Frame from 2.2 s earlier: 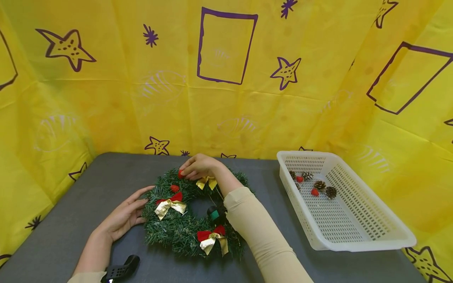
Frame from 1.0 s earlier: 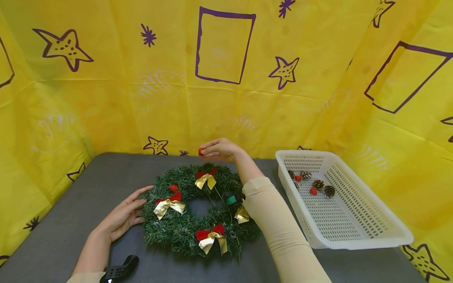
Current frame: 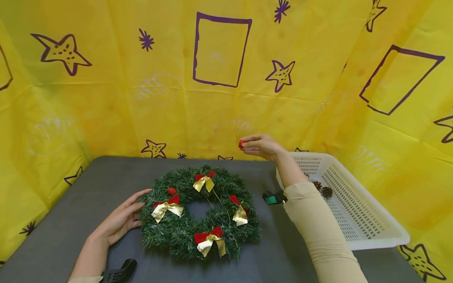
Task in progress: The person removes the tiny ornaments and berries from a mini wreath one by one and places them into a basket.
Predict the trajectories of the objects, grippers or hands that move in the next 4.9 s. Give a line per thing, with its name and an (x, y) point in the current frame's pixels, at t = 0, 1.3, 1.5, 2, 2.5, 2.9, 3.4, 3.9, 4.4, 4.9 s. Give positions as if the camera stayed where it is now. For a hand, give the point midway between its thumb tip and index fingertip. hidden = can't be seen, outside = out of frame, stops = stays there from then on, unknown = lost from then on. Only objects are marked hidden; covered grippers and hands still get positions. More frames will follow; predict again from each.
small red berry ornament: (241, 144) (302, 156) (310, 159) (326, 168) (331, 174) (321, 214) hidden hidden hidden hidden
right hand: (240, 142) (303, 157) (312, 159) (328, 168) (331, 176) (333, 177) (332, 175) (330, 171) (323, 160) (315, 148)

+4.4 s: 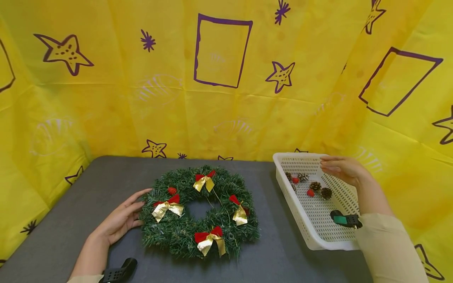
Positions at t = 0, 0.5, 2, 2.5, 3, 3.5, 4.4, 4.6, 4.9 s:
right hand: (323, 161) (314, 148) (236, 145) (214, 151) (188, 165) (170, 180) (167, 191) stops

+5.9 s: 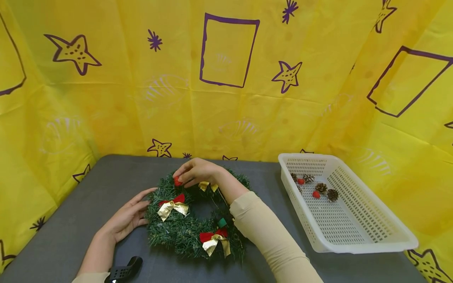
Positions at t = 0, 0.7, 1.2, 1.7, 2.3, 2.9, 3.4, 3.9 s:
small red berry ornament: (178, 182) (192, 164) (218, 154) (245, 149) (268, 149) (296, 154) (317, 165) (325, 174)
right hand: (172, 180) (187, 163) (214, 152) (242, 146) (268, 147) (295, 153) (317, 164) (326, 173)

